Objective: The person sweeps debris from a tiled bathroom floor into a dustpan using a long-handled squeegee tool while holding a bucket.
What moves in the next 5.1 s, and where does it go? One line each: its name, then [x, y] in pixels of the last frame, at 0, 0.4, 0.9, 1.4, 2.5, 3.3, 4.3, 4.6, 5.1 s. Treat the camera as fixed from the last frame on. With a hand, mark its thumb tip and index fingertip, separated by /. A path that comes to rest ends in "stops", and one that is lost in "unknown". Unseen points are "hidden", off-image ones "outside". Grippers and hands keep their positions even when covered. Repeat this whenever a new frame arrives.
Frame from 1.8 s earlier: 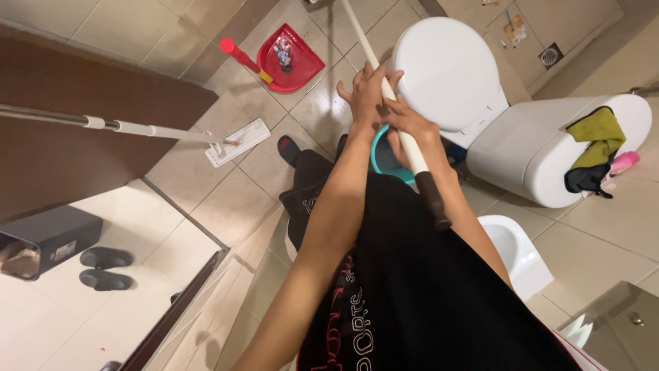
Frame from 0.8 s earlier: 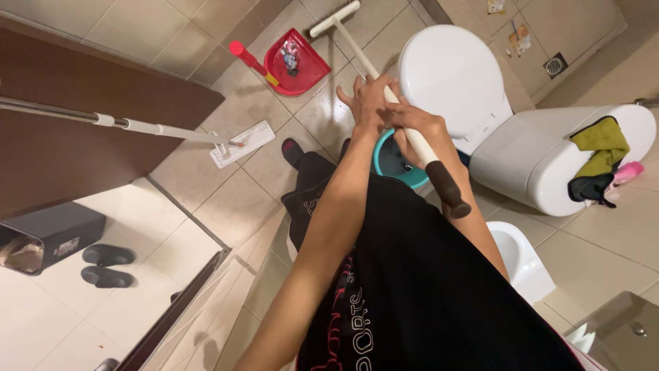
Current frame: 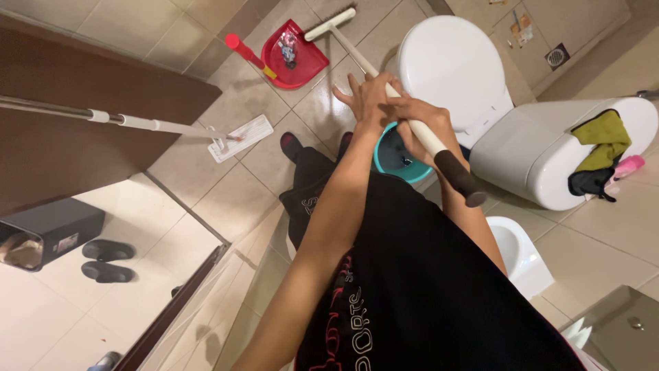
long-handled white broom: [379, 78] [383, 79] [393, 93] [387, 100] [382, 70] [386, 84] [384, 56] [384, 64] [382, 84]
left hand: [402, 99]/[395, 92] [401, 91]/[400, 88] [410, 108]/[403, 109] [405, 116]/[396, 119] [404, 73]/[397, 79] [406, 94]/[402, 94] [404, 65]/[396, 65] [401, 70]/[396, 68] [400, 76]/[394, 75]
right hand: [404, 121]/[393, 113] [405, 135]/[395, 126] [389, 148]/[385, 134] [386, 157]/[379, 143] [408, 127]/[399, 119] [412, 132]/[415, 125] [401, 136]/[414, 107] [406, 113]/[404, 103] [425, 125]/[416, 115]

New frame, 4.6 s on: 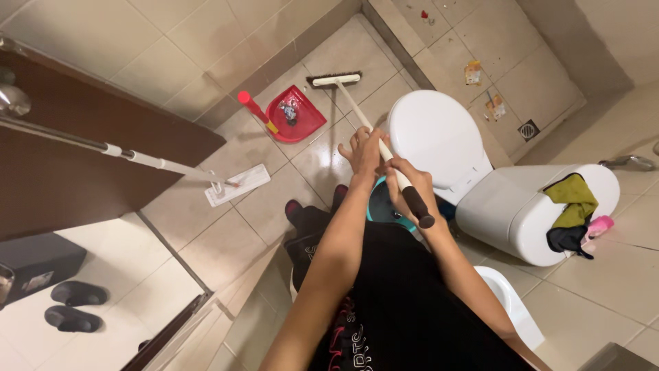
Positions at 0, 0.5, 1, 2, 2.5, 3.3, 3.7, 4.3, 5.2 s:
long-handled white broom: [372, 131] [369, 145] [356, 114] [334, 82] [338, 92] [341, 131] [343, 114] [348, 128] [322, 132]
left hand: [387, 138]/[383, 137] [385, 141]/[380, 140] [382, 121]/[379, 118] [355, 105]/[350, 106] [360, 118]/[353, 116] [359, 133]/[353, 134] [363, 115]/[357, 117] [370, 135]/[361, 134] [346, 126]/[335, 134]
right hand: [388, 168]/[386, 161] [404, 178]/[396, 169] [374, 156]/[372, 150] [328, 119]/[327, 110] [335, 141]/[335, 132] [362, 180]/[358, 173] [361, 170]/[361, 163] [358, 170]/[356, 158] [357, 173]/[349, 151]

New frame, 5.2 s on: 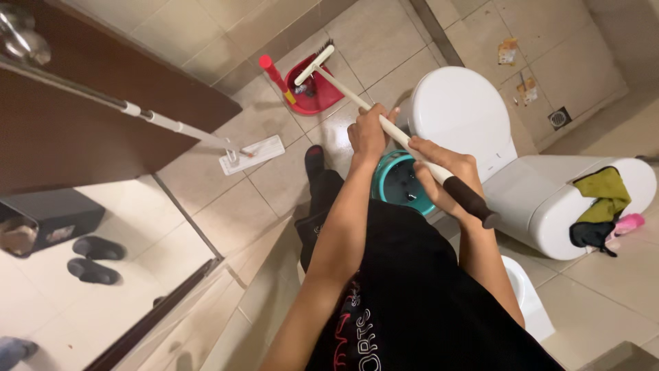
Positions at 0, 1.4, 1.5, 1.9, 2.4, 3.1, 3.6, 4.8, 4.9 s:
long-handled white broom: [377, 116] [377, 125] [375, 126] [377, 124] [376, 101] [364, 84] [352, 86] [354, 98] [355, 102]
red dustpan with upright handle: [312, 89] [312, 89] [312, 89] [312, 89] [312, 89] [309, 65] [301, 71] [302, 80] [302, 82]
left hand: [398, 111]/[384, 118] [392, 125]/[385, 129] [390, 126]/[385, 130] [394, 120]/[386, 127] [391, 109]/[372, 97] [307, 77]/[282, 49] [293, 90]/[286, 80] [297, 104]/[290, 92] [298, 105]/[291, 94]
right hand: [420, 166]/[414, 142] [403, 171]/[395, 158] [403, 172]/[394, 160] [409, 171]/[401, 157] [379, 141]/[377, 134] [356, 99]/[366, 90] [350, 101]/[352, 91] [352, 110]/[350, 105] [353, 113]/[351, 107]

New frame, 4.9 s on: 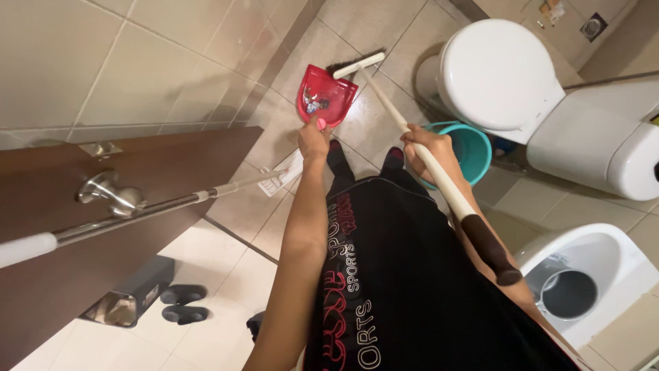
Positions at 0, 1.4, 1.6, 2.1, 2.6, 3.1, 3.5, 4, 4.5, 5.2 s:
long-handled white broom: [409, 132] [429, 171] [427, 180] [440, 161] [481, 113] [519, 61] outside outside outside outside
red dustpan with upright handle: [325, 98] [345, 138] [344, 135] [349, 113] [359, 79] [374, 50] outside outside outside outside
left hand: [329, 126]/[318, 116] [355, 162]/[343, 165] [357, 158]/[344, 164] [356, 132]/[346, 125] [360, 97]/[345, 91] [363, 69]/[347, 59] [349, 8]/outside outside outside outside
right hand: [410, 145]/[405, 139] [431, 174]/[430, 173] [426, 177]/[425, 175] [437, 158]/[439, 150] [478, 106]/[480, 100] [533, 60]/[526, 57] outside outside outside outside

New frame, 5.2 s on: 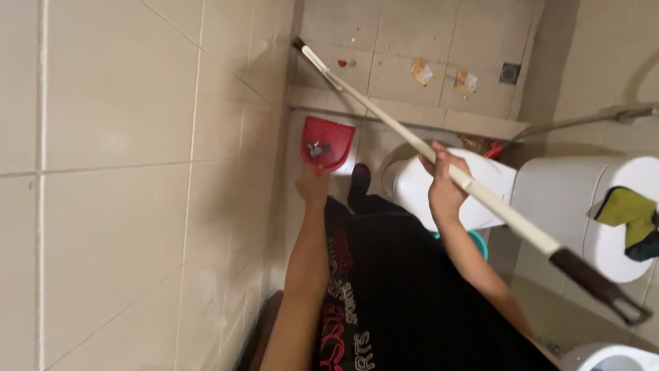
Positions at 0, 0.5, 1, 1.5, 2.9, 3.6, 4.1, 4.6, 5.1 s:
long-handled white broom: [427, 151] [406, 149] [392, 164] [393, 159] [455, 115] [453, 105] [431, 95] [455, 88] [488, 91]
red dustpan with upright handle: [326, 143] [342, 137] stops
left hand: [327, 169]/[307, 161] [398, 143]/[394, 114] [401, 173]/[399, 166] [398, 145]/[389, 142] [459, 125]/[450, 129] [460, 121]/[446, 121] [441, 108]/[431, 109] [467, 103]/[458, 103] [493, 116]/[480, 114]
right hand: [443, 154]/[438, 154] [417, 149]/[410, 149] [397, 181]/[404, 170] [419, 189]/[416, 183] [458, 189]/[454, 172] [459, 183]/[464, 168] [460, 148]/[456, 138] [494, 138]/[489, 131] [498, 147]/[501, 137]

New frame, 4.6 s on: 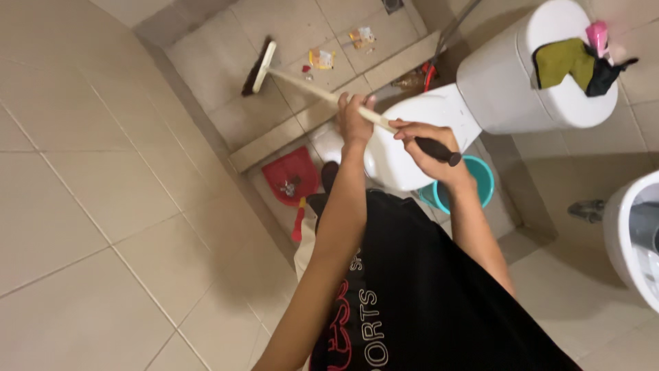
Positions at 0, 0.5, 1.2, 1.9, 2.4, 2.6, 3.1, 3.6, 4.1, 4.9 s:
long-handled white broom: [350, 105] [378, 89] [397, 139] [419, 162] [418, 171] [414, 173] [414, 164] [390, 154] [386, 136] [408, 126]
orange and white wrapper: [321, 60] [321, 60] [321, 60] [321, 60] [321, 60] [321, 60] [321, 60] [330, 54] [331, 39] [366, 27]
left hand: [373, 98]/[366, 101] [401, 93]/[391, 98] [418, 134]/[404, 140] [427, 166]/[427, 160] [428, 170]/[426, 169] [423, 175]/[422, 174] [425, 174]/[422, 173] [409, 172]/[395, 155] [405, 154]/[392, 139] [428, 131]/[413, 127]
right hand: [408, 140]/[400, 137] [417, 149]/[412, 140] [448, 187]/[454, 181] [483, 217]/[478, 210] [478, 228]/[472, 224] [475, 231]/[465, 229] [467, 230]/[456, 229] [429, 212]/[423, 213] [417, 185]/[412, 182] [456, 168]/[447, 165]

